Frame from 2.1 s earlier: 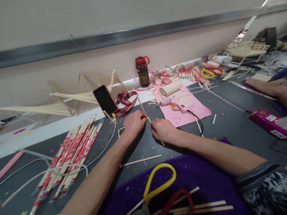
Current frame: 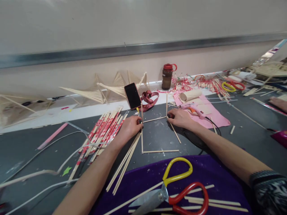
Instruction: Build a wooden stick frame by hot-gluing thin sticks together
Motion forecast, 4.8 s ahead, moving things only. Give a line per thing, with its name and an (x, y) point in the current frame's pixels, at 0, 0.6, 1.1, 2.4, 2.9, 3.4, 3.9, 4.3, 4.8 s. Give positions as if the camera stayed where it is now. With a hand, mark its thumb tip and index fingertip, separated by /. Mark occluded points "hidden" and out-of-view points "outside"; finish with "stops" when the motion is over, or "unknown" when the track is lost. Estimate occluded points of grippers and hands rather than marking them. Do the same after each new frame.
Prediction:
right hand: (169, 118)/(169, 115) (166, 118)/(169, 119) (168, 119)/(170, 120) (168, 115)/(168, 115) (168, 115)/(168, 116) (168, 115)/(168, 116) (167, 115)/(167, 115) (168, 111)/(169, 115) (170, 114)/(166, 115)

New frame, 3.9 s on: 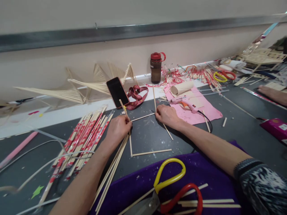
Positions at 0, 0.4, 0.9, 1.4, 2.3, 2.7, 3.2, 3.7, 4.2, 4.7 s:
right hand: (157, 112)/(158, 112) (159, 108)/(160, 112) (160, 111)/(157, 112) (160, 111)/(158, 112) (163, 110)/(163, 110) (168, 110)/(167, 111) (177, 90)/(177, 90) (170, 98)/(172, 100) (179, 86)/(179, 94) (160, 109)/(164, 114)

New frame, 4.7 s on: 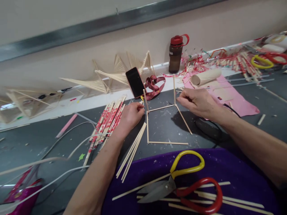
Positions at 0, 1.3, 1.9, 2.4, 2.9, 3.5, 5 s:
left hand: (143, 110)/(144, 108) (151, 142)/(150, 142) (174, 143)/(172, 143) (177, 138)/(173, 139) (177, 135)/(172, 136) (178, 133)/(173, 134) (155, 124)/(155, 124)
right hand: (180, 99)/(184, 104) (184, 115)/(182, 115) (194, 127)/(191, 128) (189, 126)/(185, 126) (187, 126)/(184, 126) stops

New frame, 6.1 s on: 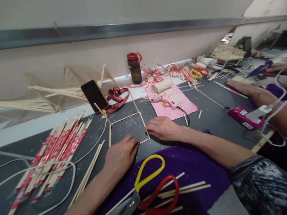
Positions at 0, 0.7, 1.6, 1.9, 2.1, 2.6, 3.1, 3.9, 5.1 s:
pink hot glue gun: (165, 102) (163, 99) (165, 108) (165, 121) (164, 124) (163, 126) (162, 126) (165, 118) (168, 102)
right hand: (150, 131)/(148, 130) (167, 100)/(170, 100) (168, 113)/(165, 114) (169, 128)/(170, 133) (168, 131)/(173, 135) (166, 132)/(178, 135) (165, 132)/(175, 134) (167, 123)/(168, 129) (171, 102)/(174, 100)

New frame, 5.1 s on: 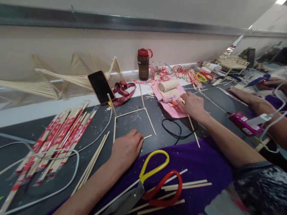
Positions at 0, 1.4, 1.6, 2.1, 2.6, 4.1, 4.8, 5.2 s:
right hand: (177, 100)/(180, 99) (155, 131)/(154, 132) (155, 130)/(154, 132) (155, 135)/(153, 133) stops

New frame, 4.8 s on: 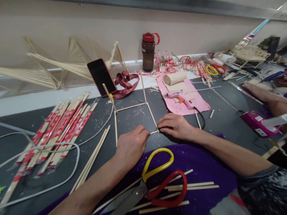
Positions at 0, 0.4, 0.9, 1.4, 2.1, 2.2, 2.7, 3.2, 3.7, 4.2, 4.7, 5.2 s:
left hand: (147, 135)/(149, 136) (147, 136)/(148, 137) (147, 135)/(148, 137) (148, 135)/(147, 137) (146, 136)/(144, 137) (147, 136)/(143, 138) (147, 136)/(143, 139) (141, 136)/(142, 135) (107, 148)/(109, 143) (99, 151)/(100, 143) (118, 150)/(121, 147) (119, 148)/(121, 147)
right hand: (161, 130)/(158, 131) (159, 130)/(158, 131) (159, 130)/(159, 132) (159, 130)/(158, 132) (159, 132)/(157, 132) (158, 132)/(157, 132) (159, 131)/(157, 132) (162, 130)/(158, 130) (171, 124)/(162, 125) (167, 128)/(158, 126) (165, 129)/(158, 128) (164, 129)/(157, 128)

